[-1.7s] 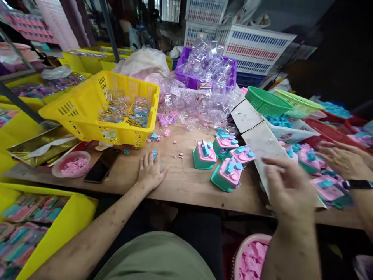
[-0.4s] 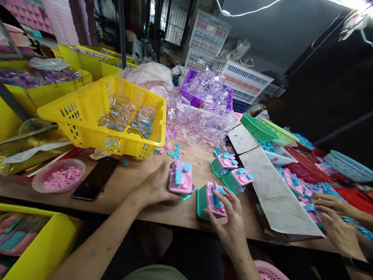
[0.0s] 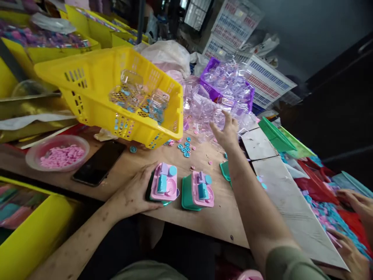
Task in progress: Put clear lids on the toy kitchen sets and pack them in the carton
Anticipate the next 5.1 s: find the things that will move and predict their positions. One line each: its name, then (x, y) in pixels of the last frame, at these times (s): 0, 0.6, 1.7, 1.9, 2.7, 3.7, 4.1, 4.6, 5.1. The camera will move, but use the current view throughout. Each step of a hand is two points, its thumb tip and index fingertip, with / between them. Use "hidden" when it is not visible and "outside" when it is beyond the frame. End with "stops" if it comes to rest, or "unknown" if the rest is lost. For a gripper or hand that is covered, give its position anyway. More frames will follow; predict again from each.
pink and teal toy kitchen set: (163, 184) (160, 182) (154, 193) (154, 193) (154, 191) (153, 191) (156, 190) (156, 191) (159, 190)
clear plastic lid: hidden hidden (194, 163) (189, 163) hidden (158, 184) (160, 184) (160, 185) (164, 184)
left hand: (160, 202)/(160, 163) (164, 206)/(162, 162) (143, 178)/(142, 148) (142, 177)/(141, 146) (169, 204)/(162, 169) (169, 205)/(157, 170) (169, 204)/(157, 169) (169, 206)/(160, 171) (171, 208)/(160, 174)
right hand: (208, 123)/(220, 115) (216, 138)/(219, 122) (181, 191)/(193, 156) (179, 193)/(185, 148) unknown

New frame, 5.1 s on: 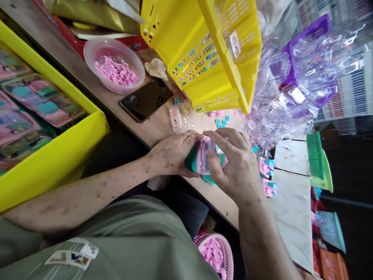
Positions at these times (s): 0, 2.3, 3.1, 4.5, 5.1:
pink and teal toy kitchen set: (202, 156) (200, 134) stops
pink and teal toy kitchen set: (211, 177) (211, 177) (218, 166) (223, 169) (224, 168)
clear plastic lid: (210, 153) (207, 132) stops
clear plastic lid: (181, 117) (210, 130) (313, 215) hidden (242, 173)
left hand: (198, 174)/(203, 141) (193, 140)/(206, 91) (210, 182)/(217, 158) (213, 184)/(232, 155) (213, 183)/(229, 152)
right hand: (209, 150)/(201, 135) (279, 212)/(291, 193) (300, 217)/(294, 182) unknown

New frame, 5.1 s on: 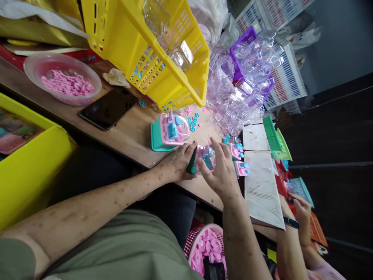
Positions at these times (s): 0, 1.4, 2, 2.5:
left hand: (193, 175)/(200, 144) (194, 178)/(199, 145) (193, 177)/(200, 145) (196, 178)/(198, 161)
right hand: (201, 159)/(212, 138) (208, 151)/(201, 141) (207, 150)/(199, 142) (207, 153)/(202, 143)

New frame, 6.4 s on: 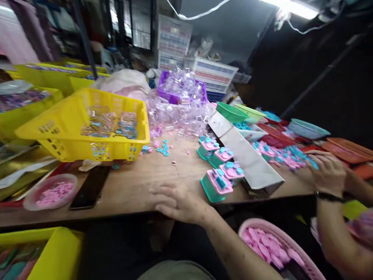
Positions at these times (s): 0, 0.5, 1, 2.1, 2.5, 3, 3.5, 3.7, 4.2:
pink and teal toy kitchen set: (216, 185) (216, 185) (160, 187) (156, 186) (154, 184) stops
pink and teal toy kitchen set: (231, 173) (231, 173) (233, 184) (188, 185) stops
clear plastic lid: hidden hidden hidden hidden hidden hidden hidden (182, 127) (170, 130)
right hand: (160, 210)/(151, 192) (232, 184)/(233, 174) (223, 173)/(236, 160) (164, 129)/(162, 123) (169, 134)/(170, 128) (171, 133)/(174, 126) (176, 130)/(177, 123) (177, 125)/(180, 122) (169, 134)/(164, 123)

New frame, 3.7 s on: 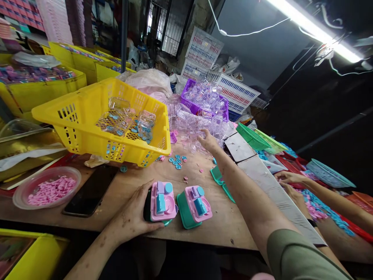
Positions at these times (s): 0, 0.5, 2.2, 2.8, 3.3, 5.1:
clear plastic lid: (198, 140) (194, 146) (150, 200) (149, 205) (151, 203) (153, 198)
left hand: (160, 222)/(158, 183) (162, 225)/(158, 183) (165, 225)/(159, 182) (168, 224)/(160, 182) (168, 225)/(159, 186) (156, 221)/(147, 179)
right hand: (194, 137)/(197, 135) (194, 151)/(187, 135) (151, 199)/(148, 178) (160, 198)/(142, 185) (158, 198)/(147, 185) (157, 187)/(159, 170)

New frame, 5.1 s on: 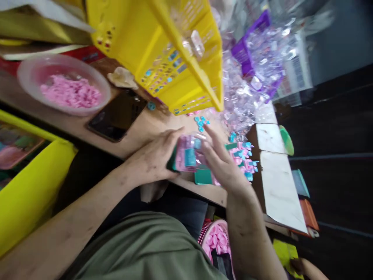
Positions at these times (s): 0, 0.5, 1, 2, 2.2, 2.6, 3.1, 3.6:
pink and teal toy kitchen set: (185, 154) (163, 131) stops
pink and teal toy kitchen set: (206, 176) (218, 170) (209, 168) (211, 167) (211, 167) (212, 173) stops
clear plastic lid: (192, 152) (167, 125) stops
clear plastic lid: hidden hidden hidden (210, 152) (209, 153) (198, 152) (199, 147) (229, 164)
left hand: (179, 171)/(185, 129) (197, 197)/(207, 156) (196, 181)/(209, 150) unknown
right hand: (200, 142)/(199, 124) (234, 160)/(227, 149) unknown

